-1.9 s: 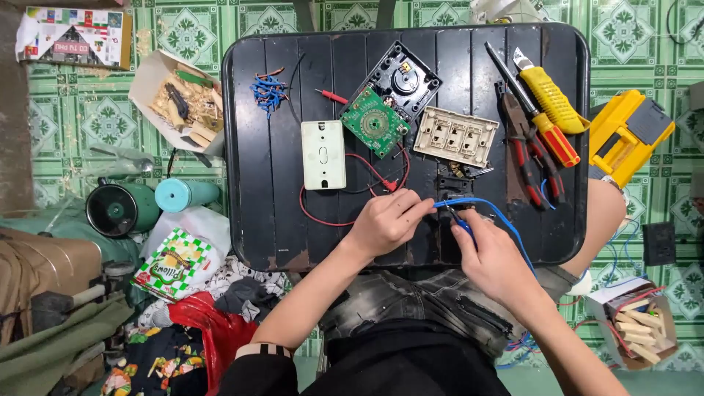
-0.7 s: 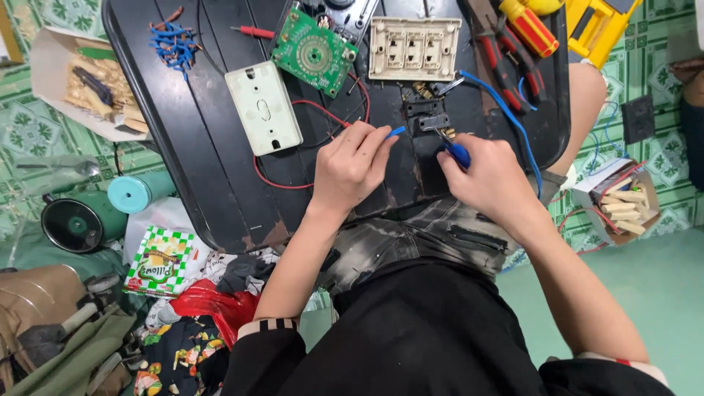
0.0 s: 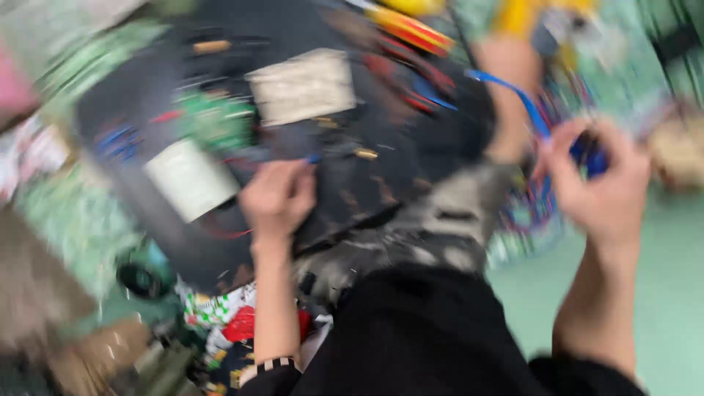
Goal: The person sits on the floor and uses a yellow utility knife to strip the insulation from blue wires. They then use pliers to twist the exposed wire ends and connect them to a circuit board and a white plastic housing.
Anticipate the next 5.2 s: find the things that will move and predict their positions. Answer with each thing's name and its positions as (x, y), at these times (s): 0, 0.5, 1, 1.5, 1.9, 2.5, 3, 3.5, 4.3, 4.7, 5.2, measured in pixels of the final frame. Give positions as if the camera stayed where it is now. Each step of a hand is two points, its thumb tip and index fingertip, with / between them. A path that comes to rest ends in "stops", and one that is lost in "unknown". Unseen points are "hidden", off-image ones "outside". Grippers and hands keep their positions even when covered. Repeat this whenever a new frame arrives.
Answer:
blue-handled wire cutters: (592, 156) (600, 203) (526, 140) (347, 165) (361, 132) (319, 146) (311, 156) (284, 191) stops
yellow utility knife: (414, 3) (414, 3) (414, 3) (414, 3) (414, 3) (414, 3) (414, 3) (414, 3) (378, 29) outside outside
short blue wire: (311, 160) (314, 174) (303, 187) (298, 188) (294, 188) (262, 205) (207, 188) (195, 188) (220, 246) (213, 215) (284, 229)
left hand: (305, 168)/(306, 165) (314, 176)/(308, 176) (297, 191)/(300, 189) (294, 215)/(299, 204) (284, 198)/(291, 191) (272, 213)/(280, 201) (247, 218)/(238, 220) (233, 206)/(210, 193) (204, 223)/(213, 220) (210, 219)/(231, 202) (297, 226)/(296, 230)
right hand: (550, 138)/(559, 153) (591, 212)/(589, 218) (493, 145)/(503, 137) (336, 179)/(332, 169) (340, 147)/(335, 139) (326, 154)/(307, 137) (298, 161)/(284, 136) (307, 109)/(297, 120) (363, 20)/(362, 28) (394, 1)/(396, 11) outside/(427, 3)

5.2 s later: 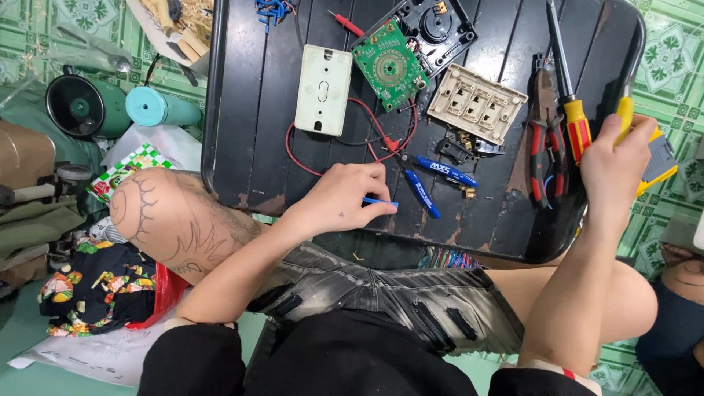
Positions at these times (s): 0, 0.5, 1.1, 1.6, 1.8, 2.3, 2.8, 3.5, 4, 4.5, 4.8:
yellow utility knife: (624, 117) (617, 138) (624, 168) (456, 200) (442, 206) (444, 213) (444, 216) (441, 221) stops
short blue wire: (376, 201) (374, 206) (426, 137) (418, 142) (420, 153) (412, 170) (423, 179) (416, 179) (416, 179) (416, 180) (423, 184)
left hand: (395, 209)/(383, 209) (392, 217)/(383, 221) (422, 138)/(434, 132) (418, 144)/(425, 131) (420, 153)/(425, 142) (432, 181)/(432, 167) (428, 183)/(429, 171) (429, 186)/(433, 175) stops
right hand: (620, 118)/(621, 127) (619, 132)/(614, 141) (655, 152)/(647, 144) (473, 185)/(458, 158) (454, 189)/(444, 170) (449, 201)/(440, 166) (448, 205)/(432, 171) stops

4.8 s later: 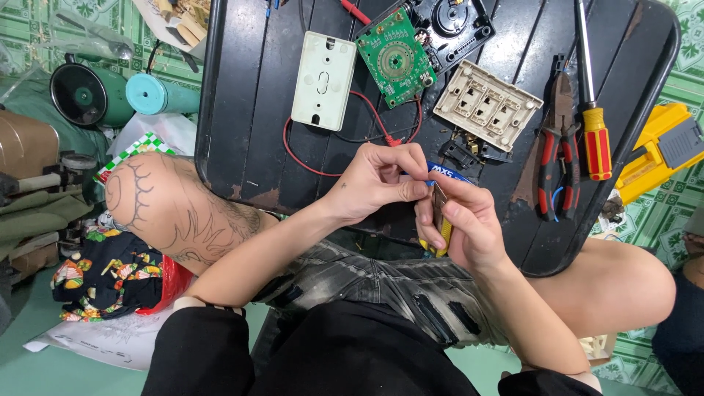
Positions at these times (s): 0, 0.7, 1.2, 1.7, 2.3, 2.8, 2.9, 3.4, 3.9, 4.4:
yellow utility knife: (441, 223) (433, 227) (429, 230) (433, 232) (430, 235) (424, 228) (424, 227) (424, 230) (425, 232) (436, 233)
short blue wire: (424, 183) (379, 181) (371, 180) (380, 185) (386, 197) (400, 211) (399, 211) (401, 217) (399, 220) (400, 202)
left hand: (428, 188)/(430, 176) (414, 202)/(413, 191) (403, 201)/(404, 194) (405, 201)/(405, 203) (404, 206)/(397, 209) (406, 210)/(400, 210) (405, 209)/(400, 210) (404, 212)/(400, 213) (405, 218)/(400, 216) (410, 209)/(415, 203)
right hand: (446, 210)/(435, 173) (436, 220)/(420, 185) (431, 223)/(414, 191) (435, 228)/(417, 197) (431, 235)/(420, 211) (429, 237)/(420, 213) (429, 237)/(422, 214) (428, 239)/(423, 220) (427, 241)/(425, 226) (443, 232)/(428, 206)

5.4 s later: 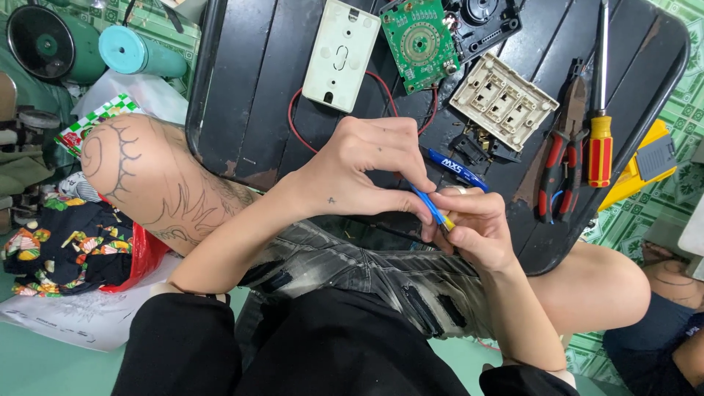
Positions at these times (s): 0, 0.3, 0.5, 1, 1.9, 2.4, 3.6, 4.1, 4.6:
short blue wire: (427, 201) (430, 208) (429, 214) (429, 220) (427, 221) (446, 204) (422, 203) stops
left hand: (441, 213)/(438, 197) (442, 213)/(439, 200) (439, 218)/(430, 207) (436, 219)/(427, 216) (433, 217)/(423, 220) (453, 199)/(449, 198) (437, 211)/(432, 204) (439, 213)/(437, 207) (440, 214)/(436, 209)
right hand: (450, 240)/(432, 199) (450, 243)/(436, 204) (447, 248)/(434, 210) (451, 249)/(438, 219) (442, 245)/(436, 218) (449, 239)/(438, 207) stops

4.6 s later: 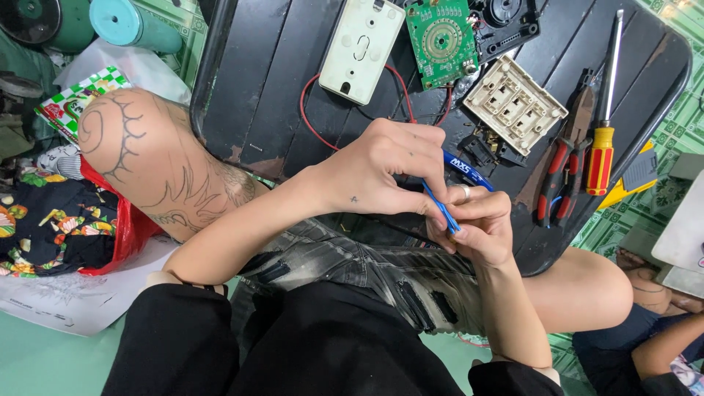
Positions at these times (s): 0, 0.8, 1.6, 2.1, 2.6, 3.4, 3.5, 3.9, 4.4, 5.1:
yellow utility knife: (453, 231) (520, 228) (515, 160) (512, 180) stops
short blue wire: (439, 205) (434, 122) (461, 162) (480, 189) (444, 191) (446, 152) (441, 147) (369, 73) (358, 68) (444, 164)
short blue wire: hidden hidden hidden hidden hidden (441, 176) (441, 176) (415, 178) (456, 140) (440, 120)
left hand: (454, 214)/(452, 209) (440, 120)/(440, 116) (471, 165)/(486, 162) (485, 195)/(498, 194) (461, 167)/(463, 168) (449, 150)/(449, 156) (442, 140)/(442, 146) (349, 27)/(352, 31) (364, 39)/(355, 41) (444, 157)/(457, 162)
right hand: (451, 238)/(448, 211) (534, 208)/(538, 167) (504, 157)/(545, 135) (471, 192)/(487, 191) (472, 174)/(479, 178) (455, 180)/(462, 184) (464, 183)/(466, 188) (455, 227)/(455, 238) (502, 161)/(507, 168) (468, 159)/(469, 166)

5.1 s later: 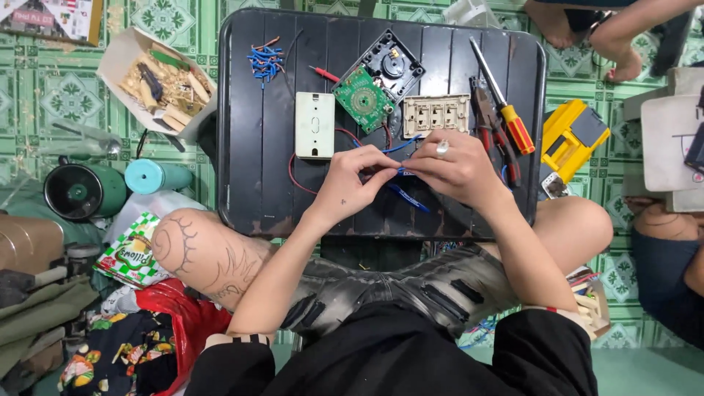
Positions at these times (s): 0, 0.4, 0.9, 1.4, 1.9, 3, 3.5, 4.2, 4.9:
yellow utility knife: (459, 167) (459, 167) (458, 163) (443, 170) (423, 179) (420, 184) (421, 197) (421, 198) (417, 206)
short blue wire: (394, 171) (387, 168) (382, 157) (383, 154) (386, 166) (391, 166) (389, 171) (395, 170) (399, 164)
left hand: (393, 167)/(402, 166) (394, 165)/(395, 167) (390, 155)/(391, 153) (391, 151)/(393, 148) (395, 161)/(397, 156) (391, 166)/(397, 171) (395, 166)/(400, 163) (392, 176)/(398, 179) (390, 172)/(396, 166)
right hand: (405, 161)/(408, 165) (463, 151)/(471, 152) (454, 181)/(466, 158) (437, 165)/(448, 150) (419, 184)/(426, 153) (415, 186)/(405, 162) stops

